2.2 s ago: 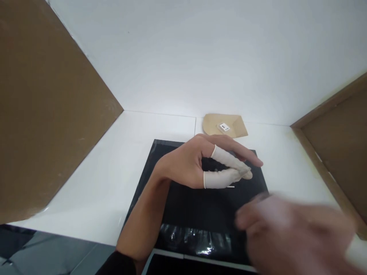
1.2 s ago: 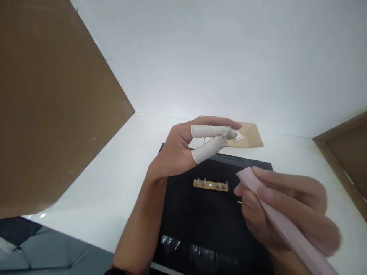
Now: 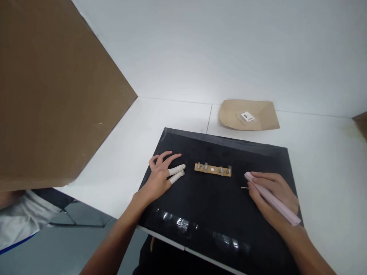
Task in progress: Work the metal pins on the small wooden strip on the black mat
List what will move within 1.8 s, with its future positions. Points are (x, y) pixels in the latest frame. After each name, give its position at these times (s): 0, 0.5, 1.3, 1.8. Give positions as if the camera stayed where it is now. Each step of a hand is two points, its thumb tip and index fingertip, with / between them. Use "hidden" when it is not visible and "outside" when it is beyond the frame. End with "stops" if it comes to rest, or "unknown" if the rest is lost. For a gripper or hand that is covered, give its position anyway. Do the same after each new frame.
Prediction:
pink pen-shaped tool: (272, 199) (272, 198) (276, 199) (272, 208)
right hand: (249, 181)/(250, 181) (250, 182)/(250, 180) (253, 183)/(252, 182) (250, 194)/(251, 188)

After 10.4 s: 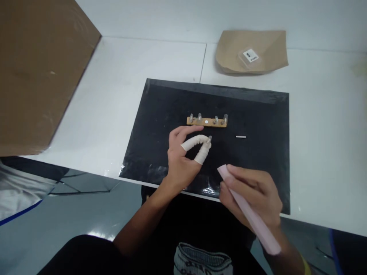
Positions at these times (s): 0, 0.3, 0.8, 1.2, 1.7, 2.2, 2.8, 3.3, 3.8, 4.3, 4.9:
pink pen-shaped tool: (249, 209) (245, 191) (247, 184) (244, 182) (241, 183) (240, 183) stops
small metal pin: (210, 140) (207, 117) hidden hidden hidden hidden hidden (203, 134) (196, 140) stops
left hand: (208, 142)/(209, 140) (202, 123)/(204, 120) (204, 121)/(204, 113) (204, 121)/(202, 111) (203, 123)/(199, 107) (204, 123)/(207, 119) (205, 123)/(208, 121) (199, 136)/(202, 135) (191, 146)/(189, 139) (200, 142)/(193, 136) (198, 141)/(194, 136)
right hand: (222, 177)/(223, 175) (223, 171)/(224, 170) (225, 167)/(226, 165) (223, 167)/(223, 165) (220, 168)/(221, 165) (219, 169)/(219, 166) stops

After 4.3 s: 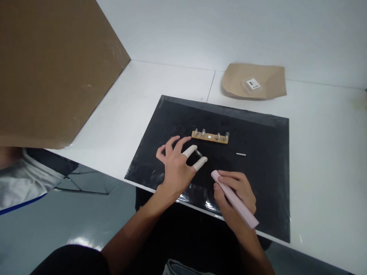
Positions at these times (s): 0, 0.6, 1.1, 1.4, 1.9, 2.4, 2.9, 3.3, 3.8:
small metal pin: (199, 153) (198, 153) (203, 142) (210, 137) (212, 136) stops
left hand: (203, 155)/(196, 149) (201, 154)/(197, 149) (205, 145)/(204, 137) (210, 141)/(212, 134) (210, 141)/(214, 134) (210, 140)/(214, 133) (209, 138)/(213, 133) (206, 141)/(214, 126) (208, 139)/(214, 126)

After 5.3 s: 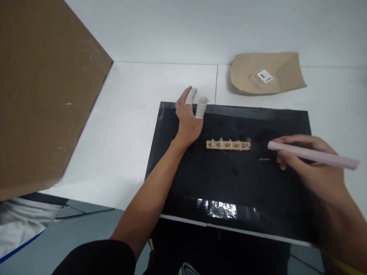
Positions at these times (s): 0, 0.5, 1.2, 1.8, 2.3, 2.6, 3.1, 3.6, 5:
pink pen-shaped tool: (313, 154) (311, 137) (315, 127) (305, 132) (296, 138) (303, 139) (292, 139) (321, 141) (322, 158)
right hand: (273, 151)/(278, 143) (282, 137)/(288, 131) (293, 136)/(292, 126) (301, 138)/(285, 132) (290, 143)/(281, 137) (288, 145)/(280, 136) (286, 143)/(283, 128) (332, 159)/(296, 139) (320, 177)/(284, 151)

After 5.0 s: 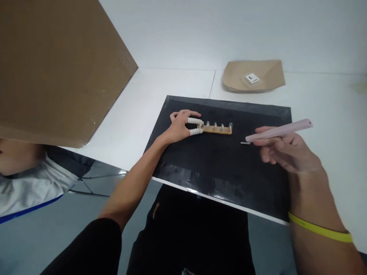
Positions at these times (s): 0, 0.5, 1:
pink pen-shaped tool: (279, 131) (283, 124) (283, 124)
right hand: (274, 144)/(256, 131) (275, 131)/(263, 125) (280, 125)/(262, 129)

